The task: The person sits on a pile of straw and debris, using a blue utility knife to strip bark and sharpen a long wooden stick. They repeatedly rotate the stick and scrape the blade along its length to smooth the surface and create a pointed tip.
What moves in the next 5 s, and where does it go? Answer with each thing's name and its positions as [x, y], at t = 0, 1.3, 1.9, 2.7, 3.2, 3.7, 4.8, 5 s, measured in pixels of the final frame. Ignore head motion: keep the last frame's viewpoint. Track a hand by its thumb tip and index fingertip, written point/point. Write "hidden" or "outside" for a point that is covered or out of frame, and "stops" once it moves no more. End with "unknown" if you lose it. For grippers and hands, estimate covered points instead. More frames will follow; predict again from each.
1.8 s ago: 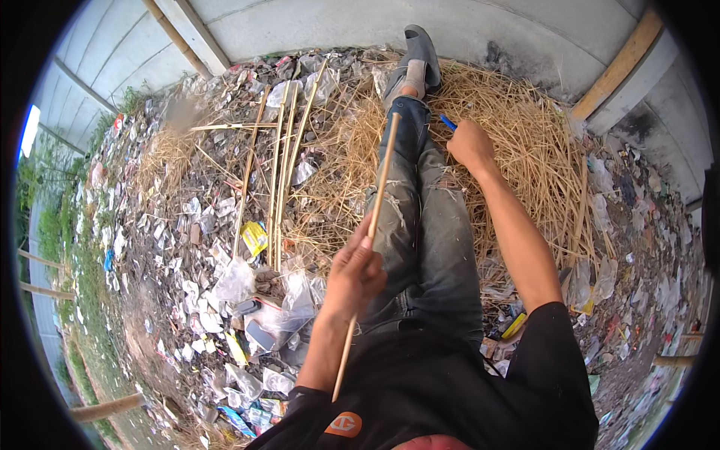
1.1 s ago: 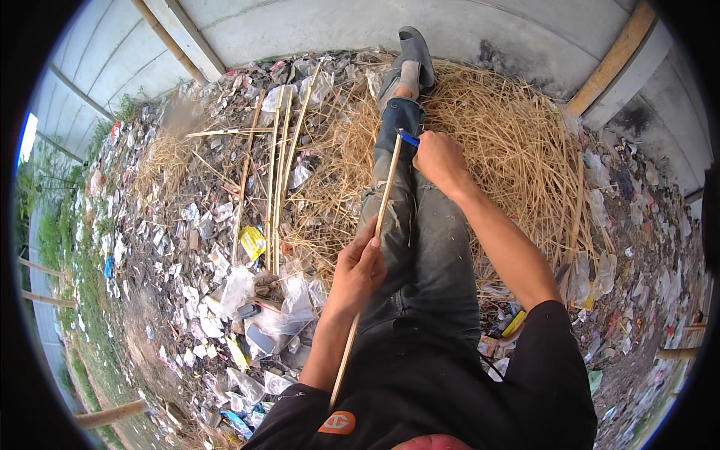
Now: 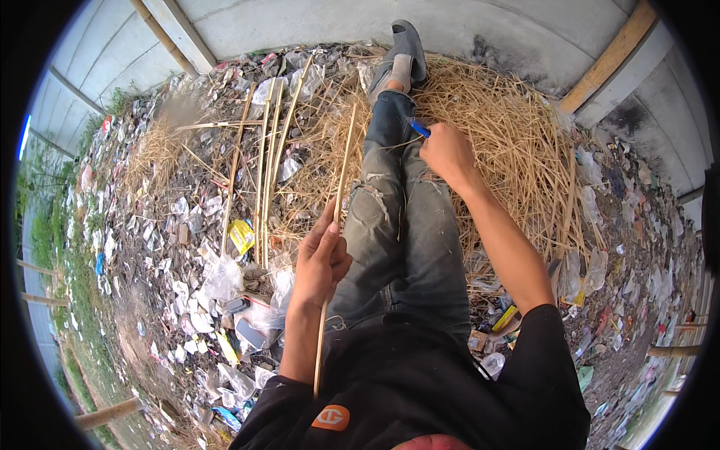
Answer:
long bamboo stick: [333, 242] [341, 237] [354, 255] [315, 240] [328, 229] [339, 246] [381, 265] [352, 268]
blue utility knife: [423, 132] [374, 196] [402, 134] [469, 99] [354, 204] [382, 135] [467, 193] [490, 209]
left hand: [334, 225]/[337, 202] [353, 212]/[344, 188] [367, 231]/[361, 205] [317, 238]/[327, 215] [328, 208]/[332, 184] [340, 221]/[347, 203] [377, 268]/[381, 257] [343, 275]/[342, 266]
right hand: [430, 143]/[431, 141] [391, 197]/[392, 194] [412, 137]/[412, 138] [456, 108]/[462, 117] [368, 206]/[373, 205] [390, 142]/[391, 143] [451, 180]/[450, 192] [479, 189]/[475, 200]

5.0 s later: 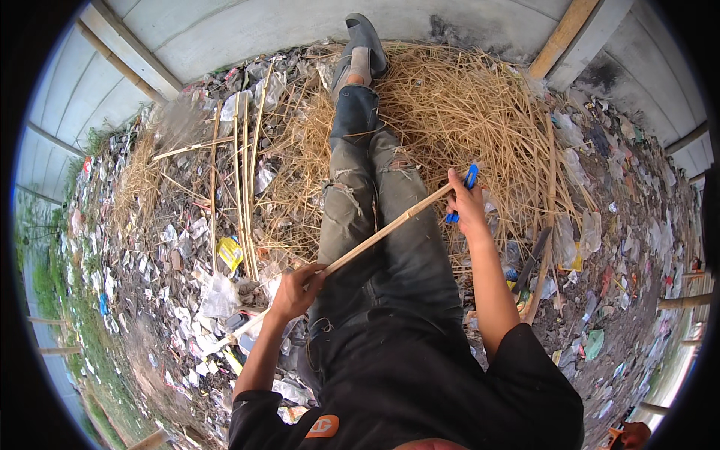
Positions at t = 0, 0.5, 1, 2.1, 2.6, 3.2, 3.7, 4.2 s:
blue utility knife: [465, 189] [446, 219] [450, 223] [445, 225] hidden hidden hidden hidden
left hand: [325, 277]/[324, 268] [329, 266]/[324, 266] [346, 254]/[340, 256] [348, 253]/[344, 259] [352, 249]/[349, 260] stops
right hand: [450, 170]/[448, 182] [446, 217]/[443, 223] [447, 219]/[449, 223] [446, 217]/[433, 223] [446, 216]/[442, 226] stops

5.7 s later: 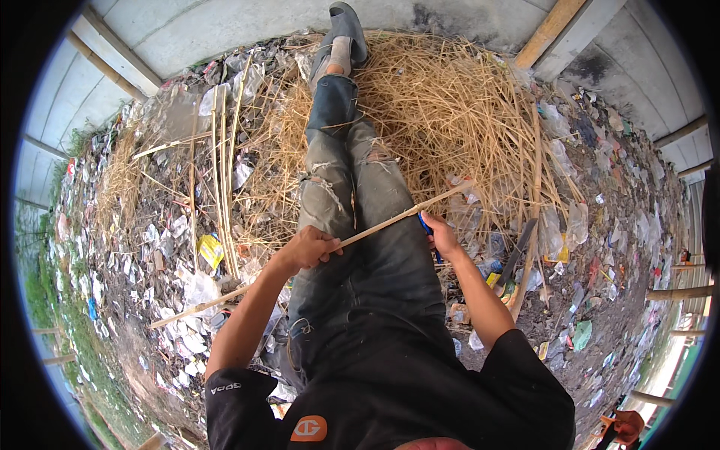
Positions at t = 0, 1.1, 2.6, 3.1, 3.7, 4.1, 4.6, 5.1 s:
long bamboo stick: [315, 256] [320, 258] [324, 276] [316, 283] [321, 281] [307, 293] [311, 288] [314, 281]
blue utility knife: [426, 226] [432, 225] [429, 218] [446, 206] [421, 226] [482, 207] [434, 210] [418, 220]
left hand: [339, 241]/[337, 253] [343, 247]/[340, 248] [352, 262]/[340, 258] [343, 273]/[333, 273] [339, 272]/[332, 271] [316, 294]/[312, 289] [318, 285]/[315, 282] [326, 275]/[321, 274]
right hand: [426, 211]/[415, 224] [422, 227]/[424, 230] [424, 215]/[429, 227] [452, 205]/[458, 216] [415, 222]/[427, 237] [475, 203]/[478, 221] [425, 204]/[435, 220] [401, 220]/[411, 215]

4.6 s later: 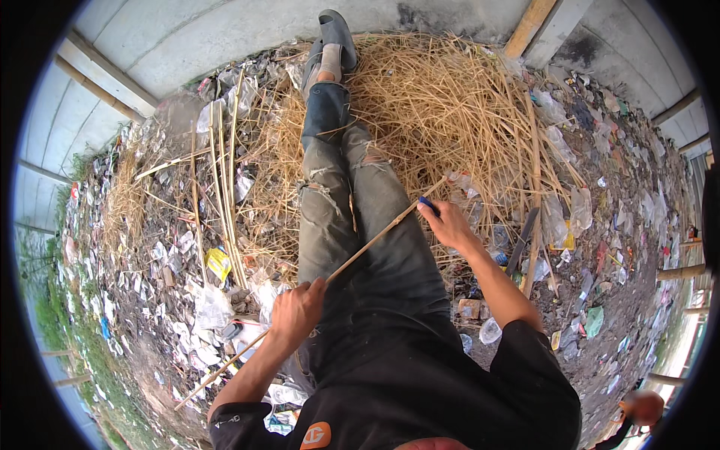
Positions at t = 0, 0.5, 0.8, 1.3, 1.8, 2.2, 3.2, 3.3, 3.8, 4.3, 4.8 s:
long bamboo stick: [315, 292] [318, 286] [316, 286] [307, 266] [292, 226] [270, 179] [378, 73] [387, 63] [409, 61] [370, 68] [329, 60]
blue utility knife: [430, 207] [416, 219] [430, 206] [449, 215] [462, 221] [455, 236] [443, 249] stops
dark-bladed machete: [519, 247] [519, 247] [519, 247] [519, 247] [519, 247] [519, 247] [510, 243] [502, 231] [449, 232] [448, 216] [445, 221]
left hand: [322, 289]/[319, 287] [329, 279]/[324, 278] [328, 278]/[324, 276] [340, 261]/[339, 252] [312, 212]/[312, 196] [333, 187]/[329, 178] [421, 123]/[404, 120] [426, 116]/[408, 113] [437, 116]/[420, 113] [421, 128]/[409, 127] [411, 125]/[400, 121]
right hand: [423, 202]/[434, 217] [400, 220]/[410, 214] [416, 202]/[422, 204] [446, 191]/[444, 201] [465, 197]/[461, 203] [451, 215]/[443, 222] [495, 261]/[499, 263] [492, 250]/[493, 255] [458, 256]/[462, 267] [460, 252]/[465, 260] [446, 258]/[455, 263]

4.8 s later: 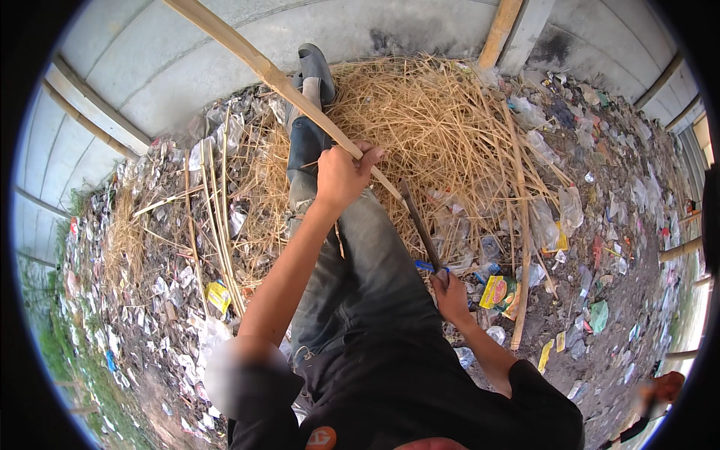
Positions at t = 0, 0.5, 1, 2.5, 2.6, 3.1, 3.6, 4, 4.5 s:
long bamboo stick: [298, 100] [352, 93] [349, 98] [334, 98] [320, 106] [324, 103] [341, 100] [314, 96] [306, 94]
dark-bladed machete: [426, 240] [434, 242] [429, 253] [434, 234] [445, 210] [434, 233] [440, 218] [435, 219] [435, 252]
left hand: [379, 152]/[369, 150] [385, 150]/[380, 139] [381, 152]/[376, 142] [365, 148]/[367, 137] [356, 149]/[358, 139] [358, 146]/[356, 135] [369, 139]/[362, 131] [362, 143]/[355, 136] [360, 144]/[353, 137]
right hand: [433, 275]/[444, 279] [439, 273]/[448, 275] [437, 284]/[444, 285] [439, 259]/[441, 266] [447, 249]/[445, 258] [441, 271]/[445, 279] [442, 264]/[442, 270] [441, 250]/[443, 261] [437, 278]/[443, 285]

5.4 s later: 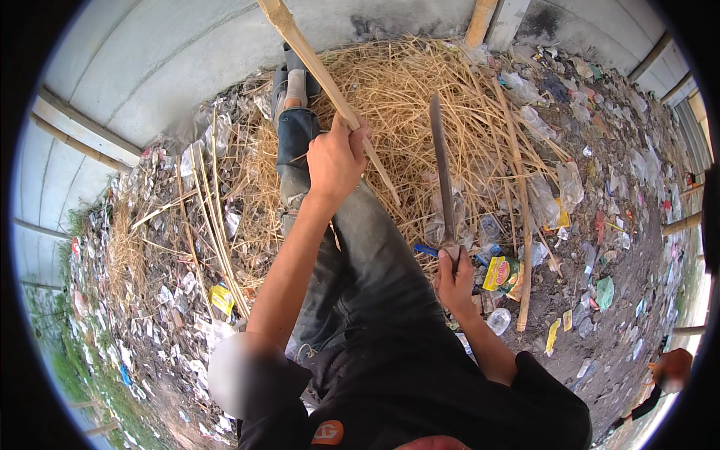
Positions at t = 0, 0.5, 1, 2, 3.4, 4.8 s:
long bamboo stick: [332, 92] [343, 86] [322, 84] [313, 95] [338, 75] [318, 95]
dark-bladed machete: [446, 191] [451, 190] [459, 187] [487, 161] [455, 198] [430, 252]
left hand: [362, 129]/[359, 122] [368, 130]/[367, 123] [357, 132]/[361, 126] [352, 140]/[353, 135] [343, 79]/[362, 98] [339, 109]/[356, 124]
right hand: [440, 256]/[444, 259] [448, 254]/[447, 255] [458, 248]/[454, 255] [460, 229]/[458, 234] [458, 243]/[455, 252] [445, 284]/[450, 287]

